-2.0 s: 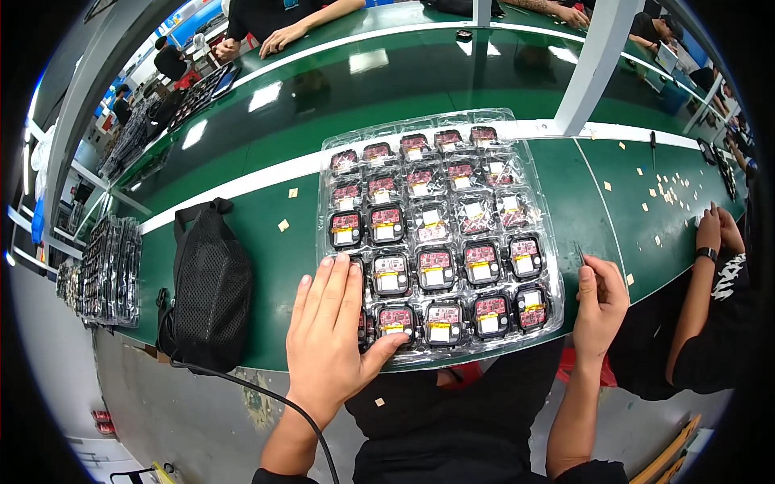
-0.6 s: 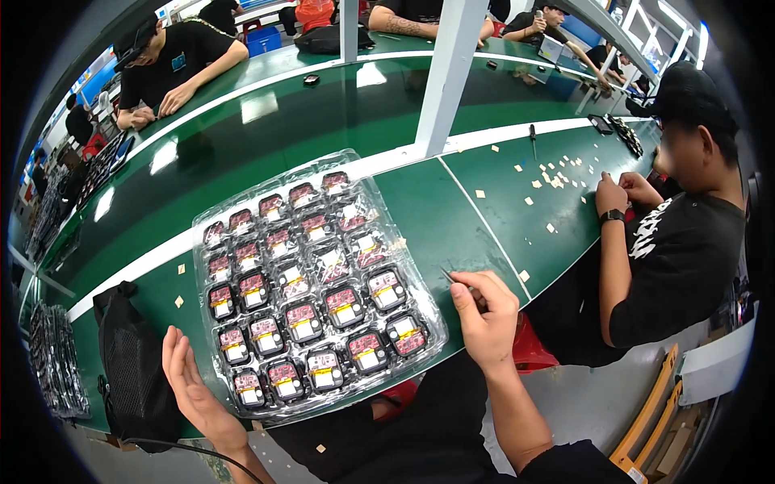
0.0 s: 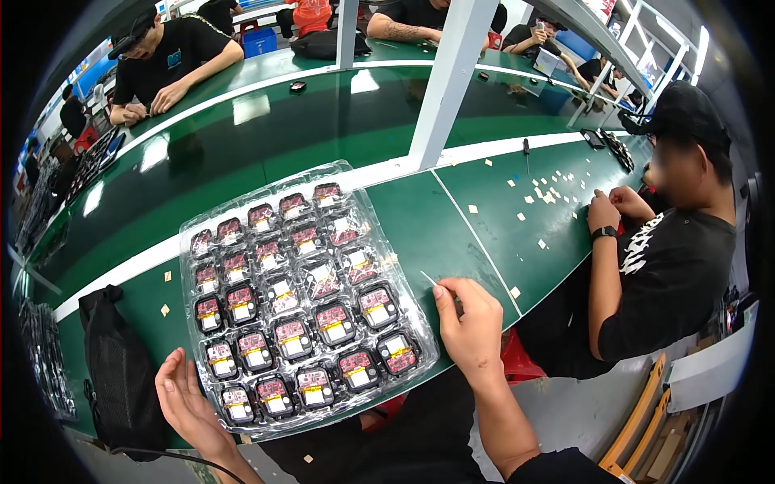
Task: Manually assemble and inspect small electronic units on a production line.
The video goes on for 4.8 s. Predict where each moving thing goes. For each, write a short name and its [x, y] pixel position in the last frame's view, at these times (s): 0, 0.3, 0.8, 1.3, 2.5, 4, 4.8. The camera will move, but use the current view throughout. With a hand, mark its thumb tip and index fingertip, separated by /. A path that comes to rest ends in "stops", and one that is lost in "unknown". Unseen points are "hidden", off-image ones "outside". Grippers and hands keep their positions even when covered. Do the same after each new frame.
left hand: [163, 381]/[172, 356] [164, 380]/[175, 358] [167, 379]/[180, 362] [170, 379]/[183, 363] [172, 378]/[184, 363] [177, 382]/[186, 365] outside/[287, 443]

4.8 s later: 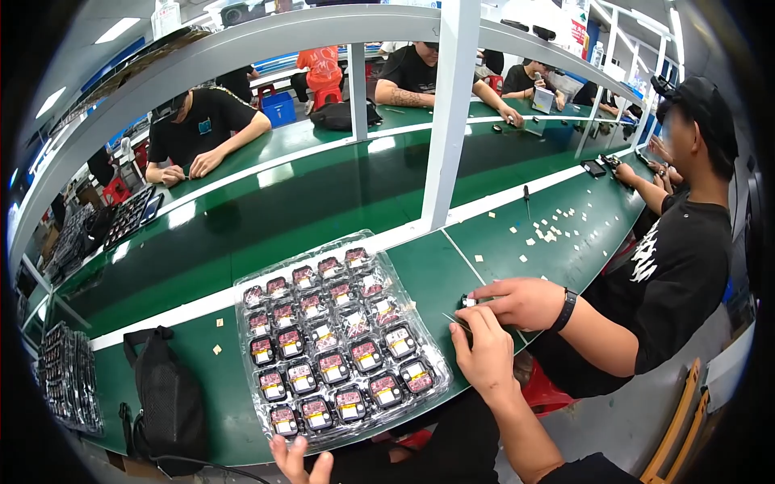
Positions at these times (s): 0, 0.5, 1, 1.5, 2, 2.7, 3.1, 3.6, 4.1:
metal tweezers: [453, 321] [473, 313] [479, 321] [463, 367] [423, 464] [385, 440] [389, 441] stops
black smartwatch unit with red circuit board: [467, 302] [478, 306] [477, 317] [451, 349] [380, 453] [362, 448] stops
left hand: outside/[324, 450] outside/[378, 471] outside/[380, 463] outside/[385, 460] [389, 477]/[361, 419] [371, 474]/[364, 424] [400, 479]/[365, 428] [400, 477]/[365, 428] [392, 481]/[365, 431]
right hand: [454, 326]/[460, 315] [467, 317]/[480, 305] [476, 325]/[483, 311] [444, 361]/[456, 337] [394, 438]/[405, 396] [389, 444]/[397, 430] [394, 447]/[392, 431] [394, 449]/[397, 436] [397, 451]/[398, 441]

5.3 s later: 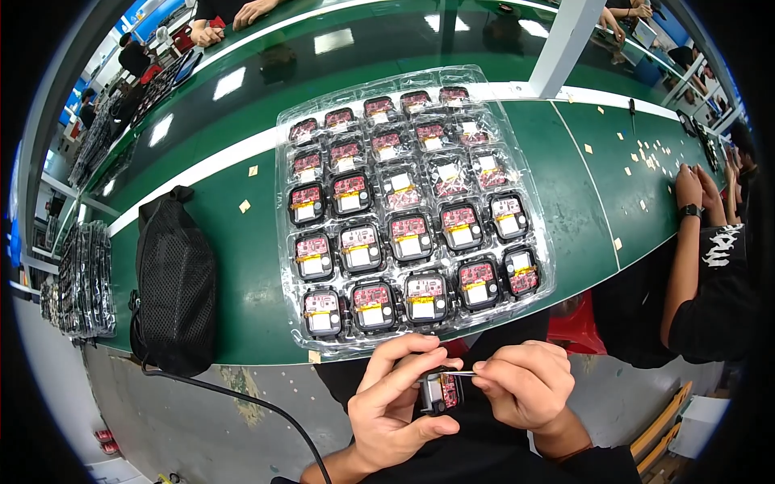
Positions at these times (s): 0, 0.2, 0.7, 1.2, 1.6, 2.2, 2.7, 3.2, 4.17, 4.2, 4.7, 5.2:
metal tweezers: [461, 373] [462, 372] [456, 370] [488, 360] [496, 358] [556, 314] [570, 327] [586, 341] [492, 379] [492, 379] [480, 375] [482, 364]
black smartwatch unit with red circuit board: [441, 391] [442, 391] [439, 387] [401, 320] [405, 244] [407, 181] stops
black smartwatch unit with red circuit board: hidden hidden hidden hidden [604, 190] [604, 190] [595, 194] [578, 311] [481, 384] [480, 384] [477, 380] [472, 370]
left hand: [462, 430]/[440, 347] [463, 428]/[441, 347] [457, 426]/[436, 344] [445, 372]/[385, 301] [413, 190]/[392, 177] [425, 240]/[408, 190] [491, 339]/[500, 275] [528, 407]/[513, 345] [464, 428]/[464, 346] [465, 428]/[461, 344] [467, 418]/[465, 354] [471, 409]/[448, 348]
right hand: [465, 377]/[479, 365] [467, 377]/[481, 365] [461, 373]/[472, 361] [485, 366]/[501, 350] [494, 364]/[510, 352] [554, 315]/[566, 307] [574, 199]/[593, 189] [523, 353]/[580, 308] [494, 385]/[500, 364] [494, 383]/[501, 362] [488, 381]/[496, 367] [492, 368]/[497, 355]

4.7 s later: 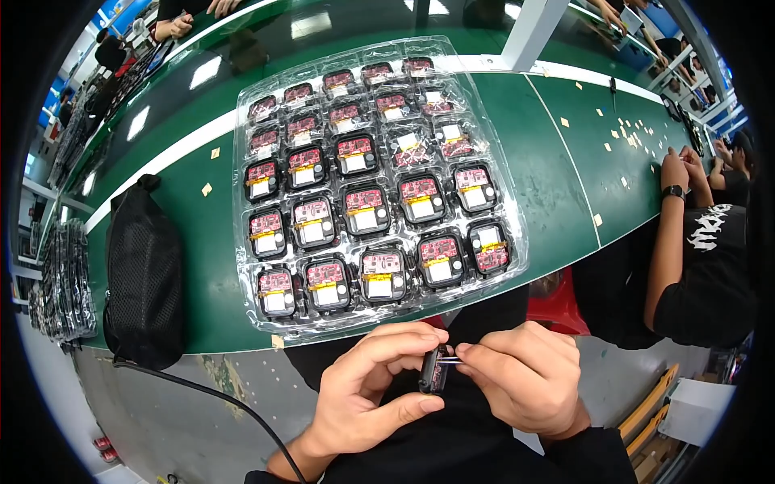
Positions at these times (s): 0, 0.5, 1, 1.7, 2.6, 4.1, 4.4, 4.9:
metal tweezers: [451, 359] [452, 348] [445, 352] [441, 353] [453, 343] [436, 347] [438, 349] [442, 351]
black smartwatch unit with red circuit board: [435, 369] [429, 357] [429, 357] [430, 355] [425, 355] stops
left hand: [438, 407]/[431, 337] [442, 397]/[412, 331] [451, 395]/[423, 348] [456, 391]/[412, 354] [443, 397]/[403, 351] [434, 400]/[396, 336] stops
right hand: [460, 366]/[467, 352] [464, 351]/[468, 338] [469, 368]/[462, 344] [468, 365]/[456, 342] [461, 351]/[465, 333] [463, 346]/[452, 335] [464, 358]/[452, 339] [466, 356]/[457, 341]

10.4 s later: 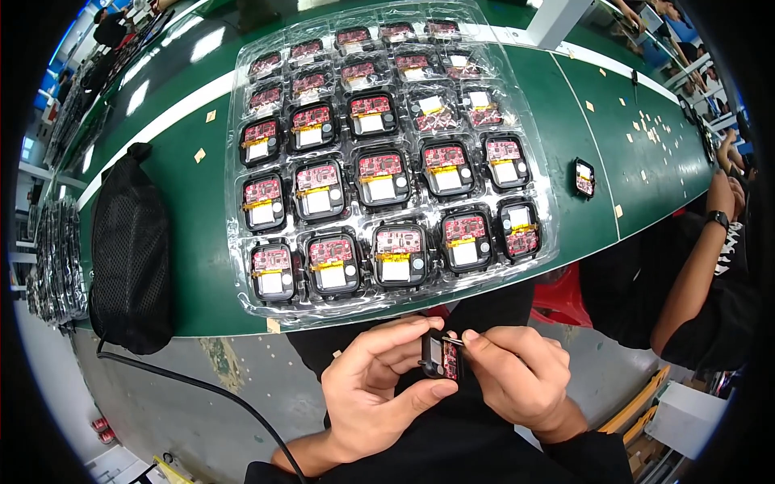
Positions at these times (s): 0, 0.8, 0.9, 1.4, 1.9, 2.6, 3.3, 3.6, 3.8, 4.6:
metal tweezers: [455, 341] [456, 338] [456, 338] [455, 339] [454, 338] [598, 209] hidden hidden hidden hidden
black smartwatch unit with red circuit board: [442, 357] [443, 354] [443, 354] [440, 354] [442, 353] [435, 349] [436, 106] [419, 111] stops
left hand: [447, 387]/[419, 320] [449, 385]/[419, 318] [448, 385]/[420, 319] [445, 386]/[417, 319] [448, 383]/[422, 321] [434, 385]/[399, 319] [452, 125]/[436, 104] [445, 175]/[425, 111] [459, 187]/[422, 109] [452, 192]/[419, 108]
right hand: [476, 350]/[469, 333] [471, 345]/[466, 329] [470, 346]/[466, 330] [464, 344]/[465, 332] [468, 346]/[467, 335] [590, 197]/[597, 186] [572, 180]/[586, 168] [560, 182]/[578, 172] [557, 182]/[579, 173] [555, 185]/[578, 173]

